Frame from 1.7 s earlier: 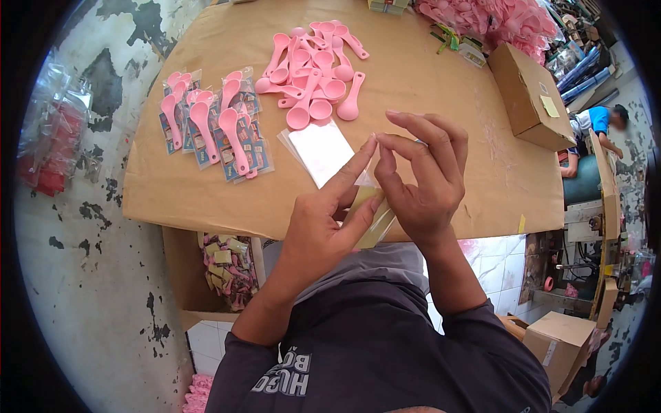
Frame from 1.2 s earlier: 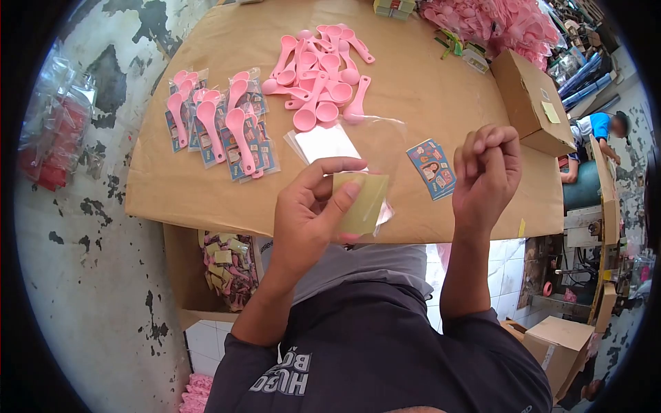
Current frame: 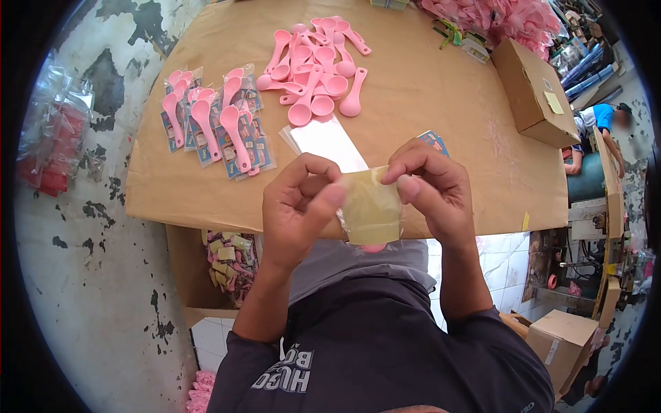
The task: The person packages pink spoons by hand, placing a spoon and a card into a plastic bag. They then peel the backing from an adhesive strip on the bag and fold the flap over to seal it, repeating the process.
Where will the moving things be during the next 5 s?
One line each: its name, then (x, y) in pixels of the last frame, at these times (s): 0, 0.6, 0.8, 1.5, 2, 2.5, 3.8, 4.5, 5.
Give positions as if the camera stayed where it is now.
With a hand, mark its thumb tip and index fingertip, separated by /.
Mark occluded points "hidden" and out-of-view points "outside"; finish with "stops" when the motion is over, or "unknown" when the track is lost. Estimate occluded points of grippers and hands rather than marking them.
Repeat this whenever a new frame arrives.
bagged pink spoon with card: (371, 206) (245, 115) (225, 93) stops
blue picture card: (433, 141) (433, 141) (433, 141) (433, 141) (434, 156) (438, 154) (362, 158) (336, 177) (326, 172)
clear plastic bag: (328, 145) (328, 145) (335, 169) (339, 166) (339, 155) (320, 163) (364, 168) (342, 186) (334, 182)
left hand: (334, 185)/(335, 173) (240, 141)/(229, 108) (212, 140)/(208, 107) (342, 179)/(357, 176) (332, 161)/(337, 148) (313, 156)/(319, 145) (375, 174)/(371, 157) (323, 154)/(310, 102) (339, 162)/(344, 114)
right hand: (398, 175)/(393, 176) (367, 181)/(375, 151) (358, 203)/(364, 175) (362, 205)/(362, 185) (433, 163)/(457, 156) (454, 152)/(453, 150) (400, 167)/(400, 155) (366, 188)/(362, 181) (358, 186)/(381, 166)

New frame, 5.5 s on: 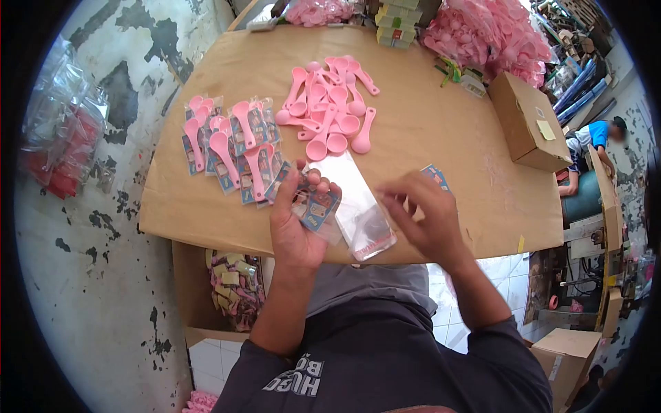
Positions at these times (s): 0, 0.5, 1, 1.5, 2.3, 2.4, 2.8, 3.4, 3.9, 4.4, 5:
pink plastic spoon: (365, 131) (364, 136) (398, 144) (375, 250) (406, 256) (410, 254) (393, 220) (369, 178) (352, 171) (412, 176) (400, 208)
blue picture card: (306, 198) (282, 222) (242, 230) (271, 256) (388, 245) (391, 232) (381, 195) (386, 187) (366, 179) (414, 203) (399, 232)
clear plastic bag: (315, 209) (298, 231) (256, 234) (281, 252) (386, 247) (389, 238) (389, 215) (386, 199) (371, 203) (410, 204) (400, 223)
left hand: (289, 170)/(301, 159) (276, 196)/(288, 183) (228, 206)/(239, 187) (225, 225)/(252, 191) (356, 215)/(382, 184) (365, 203)/(386, 174) (368, 173)/(383, 153) (369, 151)/(389, 147) (344, 134)/(386, 133) (396, 179)/(395, 146) (402, 207)/(395, 162)
right hand: (387, 199)/(382, 187) (379, 128)/(364, 115) (407, 166)/(404, 157) (399, 265)/(386, 250) (437, 270)/(427, 257) (443, 268)/(431, 255) (429, 239)/(419, 220) (409, 210)/(426, 185) (420, 194)/(409, 175) (423, 192)/(430, 155) (421, 178)/(427, 160)

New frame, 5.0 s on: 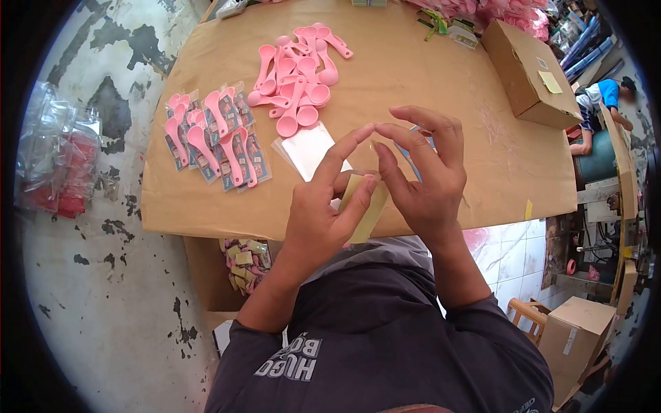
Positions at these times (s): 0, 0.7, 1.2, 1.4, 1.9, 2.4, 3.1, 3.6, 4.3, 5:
pink plastic spoon: (367, 181) (368, 186) (367, 192) (361, 188) hidden hidden (367, 155) (372, 160) (299, 155) (204, 117)
blue picture card: (362, 209) (361, 208) (359, 217) (355, 219) (365, 220) (353, 201) (370, 184) (378, 195) (305, 159) (212, 118)
clear plastic bag: (366, 198) (365, 195) (367, 209) (364, 205) (369, 206) (352, 198) (370, 183) (378, 194) (306, 157) (209, 118)
clear plastic bag: (312, 152) (312, 152) (312, 152) (312, 152) (312, 152) (312, 152) (312, 152) (312, 152) (312, 152) (319, 174)
left hand: (368, 180)/(357, 130) (366, 185)/(362, 129) (364, 185)/(363, 133) (363, 183)/(358, 134) (371, 194)/(370, 136) (346, 172)/(351, 156) (345, 155)/(353, 137) (337, 162)/(344, 152) (299, 161)/(291, 140) (295, 180)/(296, 177)
right hand: (387, 144)/(388, 124) (387, 139)/(386, 127) (422, 119)/(427, 109) (423, 125)/(424, 112) (397, 144)/(400, 131) (464, 143)/(464, 136) (394, 148)/(387, 140) (400, 157)/(397, 156) (375, 164)/(380, 135) (349, 194)/(353, 185)

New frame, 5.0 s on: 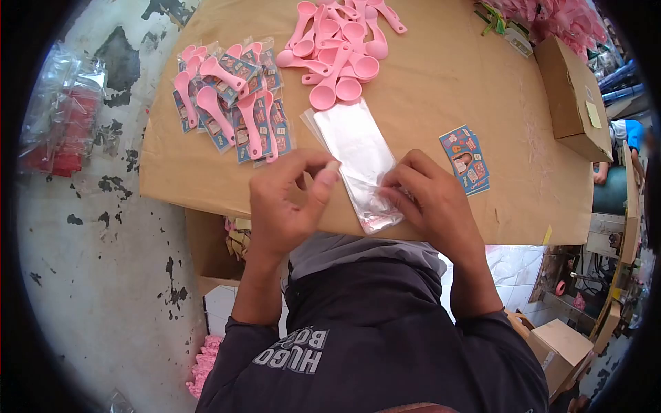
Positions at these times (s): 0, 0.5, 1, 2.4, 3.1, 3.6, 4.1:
clear plastic bag: (358, 163) (365, 163) (439, 124) (334, 149) (331, 152) (330, 147) (334, 128)
blue picture card: (465, 159) (465, 159) (465, 159) (454, 153) (488, 128) (478, 126) (414, 159)
left hand: (331, 167)/(331, 163) (371, 171)/(370, 175) (361, 177)/(356, 177) (341, 138)/(345, 130) (341, 142)/(344, 127) (336, 138)/(340, 120) (341, 116)/(346, 93)
right hand: (387, 191)/(393, 182) (405, 175)/(408, 170) (466, 158)/(478, 153) (450, 156)/(475, 146) (494, 126)/(488, 128) (485, 132)/(483, 123) (430, 165)/(425, 151)

